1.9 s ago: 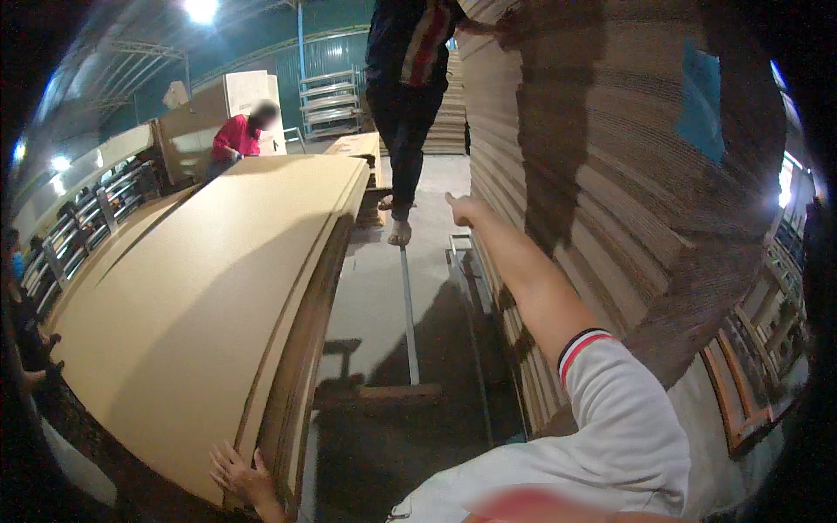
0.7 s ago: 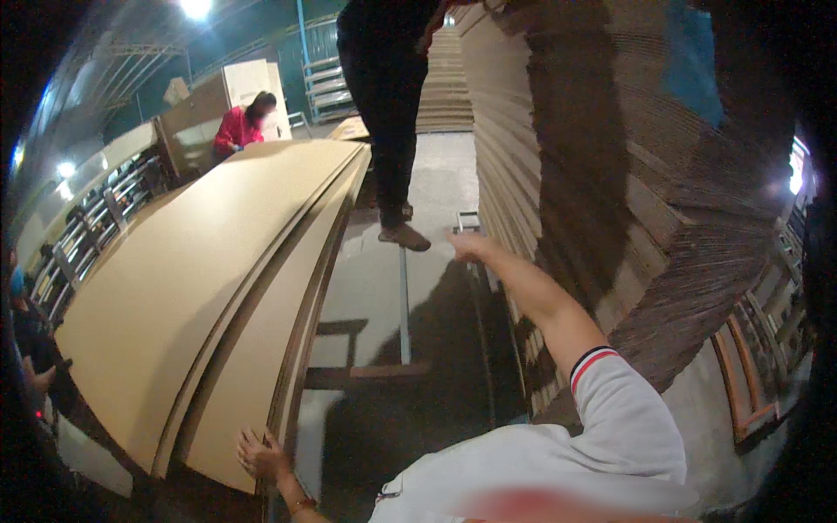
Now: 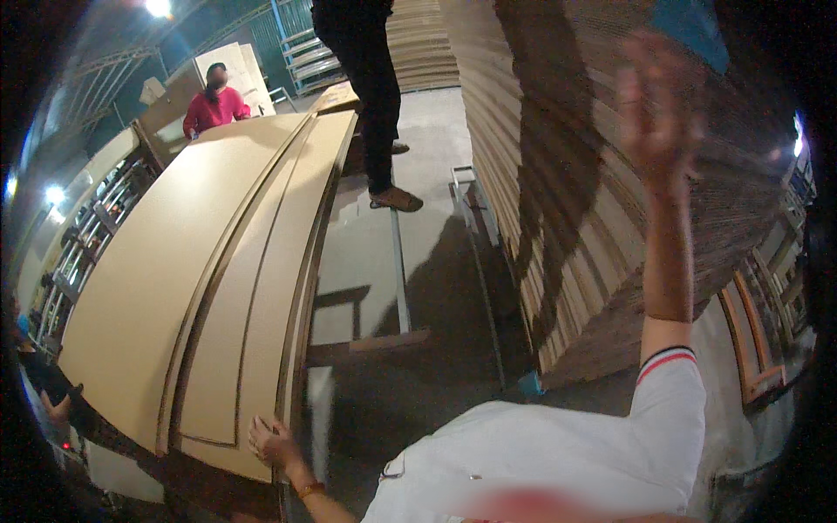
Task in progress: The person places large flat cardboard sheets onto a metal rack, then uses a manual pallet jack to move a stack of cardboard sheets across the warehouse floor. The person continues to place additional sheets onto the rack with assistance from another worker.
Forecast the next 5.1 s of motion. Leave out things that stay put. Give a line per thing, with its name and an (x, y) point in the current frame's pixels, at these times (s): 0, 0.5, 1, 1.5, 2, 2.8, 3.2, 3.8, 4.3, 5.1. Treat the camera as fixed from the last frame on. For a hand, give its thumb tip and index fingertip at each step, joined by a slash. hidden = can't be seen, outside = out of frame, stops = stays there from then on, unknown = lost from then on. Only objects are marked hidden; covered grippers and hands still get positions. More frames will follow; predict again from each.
blue paper label: (693, 29) (693, 29) (692, 21) outside hidden hidden (761, 304) (638, 335) (638, 335) hidden
left hand: (272, 420)/(255, 417) (310, 375)/(292, 374) (308, 357)/(295, 357) (297, 364)/(289, 363) (297, 359)/(288, 361) (302, 362)/(297, 364) (311, 357)/(307, 361) (319, 355)/(314, 353) stops
right hand: (627, 80)/(621, 53) (681, 54)/(717, 41) (683, 61)/(715, 44) (665, 13)/outside (708, 12)/(719, 28) unknown

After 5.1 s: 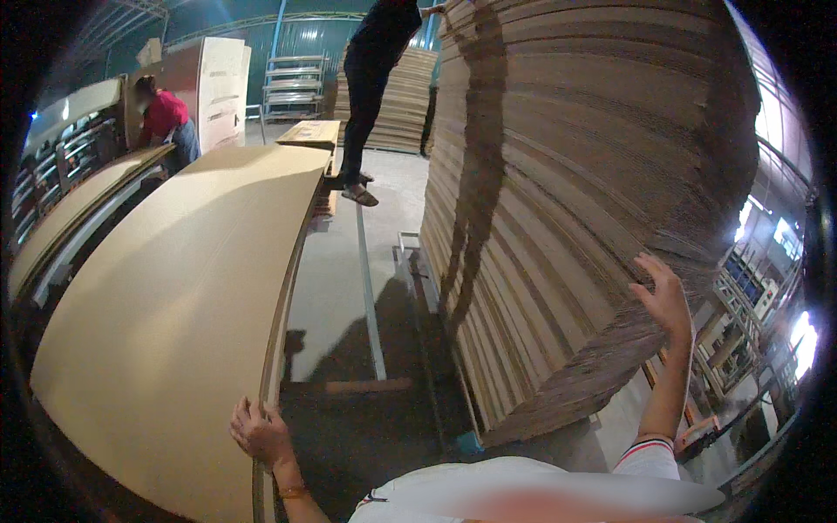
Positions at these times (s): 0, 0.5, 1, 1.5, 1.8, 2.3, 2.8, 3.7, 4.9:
left hand: (262, 408)/(256, 403) (261, 407)/(255, 405) (260, 407)/(255, 404) (259, 407)/(253, 404) (261, 408)/(255, 404) (261, 402)/(255, 400) (243, 173)/(209, 120) unknown
right hand: (636, 289)/(641, 259) (631, 283)/(636, 256) (630, 290)/(636, 263) (631, 292)/(635, 265) (656, 226)/(669, 194) unknown

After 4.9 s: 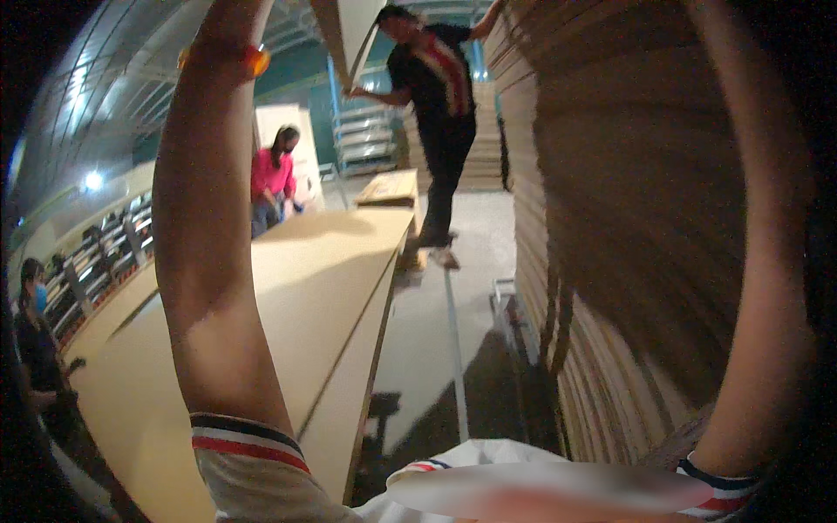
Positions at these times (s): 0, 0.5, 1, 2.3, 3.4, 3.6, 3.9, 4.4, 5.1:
bundle of large cardboard sheets: hidden hidden hidden hidden hidden hidden (485, 32) (485, 32) outside

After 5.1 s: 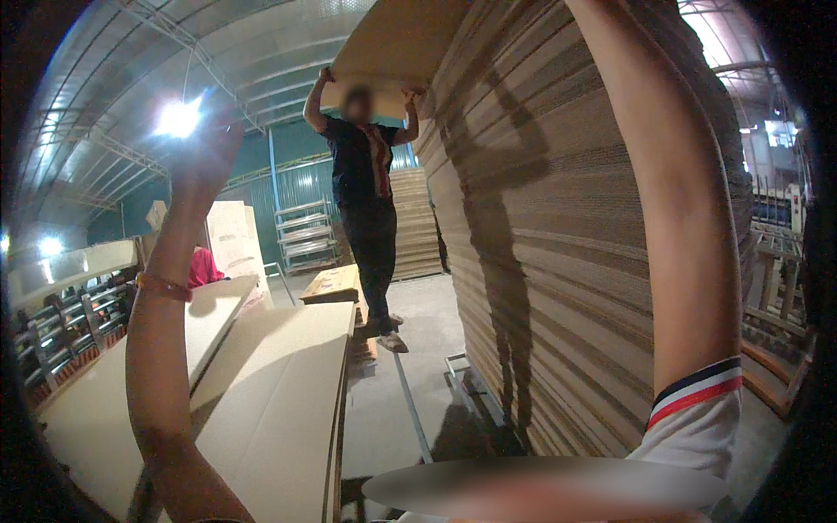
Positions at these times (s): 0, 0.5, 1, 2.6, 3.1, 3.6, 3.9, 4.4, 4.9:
bundle of large cardboard sheets: (399, 46) (388, 43) hidden hidden hidden (231, 493) (219, 491) (165, 367) (165, 367)
left hand: (232, 124)/(226, 111) (286, 76)/(246, 48) (326, 64)/(275, 20) unknown

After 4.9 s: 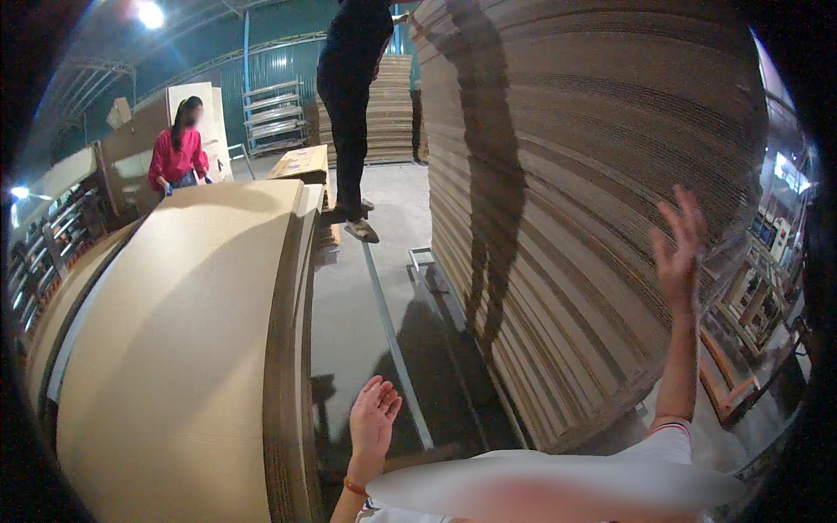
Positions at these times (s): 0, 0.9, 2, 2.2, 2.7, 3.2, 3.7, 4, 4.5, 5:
left hand: (373, 389)/(376, 380) (390, 396)/(394, 391) (397, 407)/(400, 404) (397, 408)/(401, 405) (397, 409)/(400, 405) (337, 328)/(338, 323) (304, 23)/outside unknown
right hand: (658, 229)/(664, 206) (719, 176)/(748, 166) (713, 174)/(740, 159) stops

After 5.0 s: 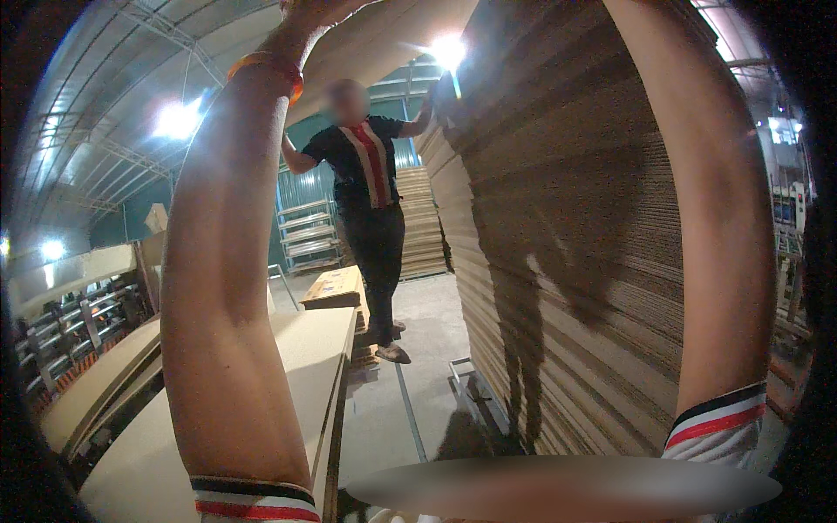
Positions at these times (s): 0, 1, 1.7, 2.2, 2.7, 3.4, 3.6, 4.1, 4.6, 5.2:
bundle of large cardboard sheets: (373, 39) (297, 67) (81, 353) hidden outside (181, 507) (173, 475) (124, 448) stops
left hand: outside outside (244, 129)/(161, 80) (250, 429)/(182, 419) outside outside outside (151, 501)/(179, 483) unknown

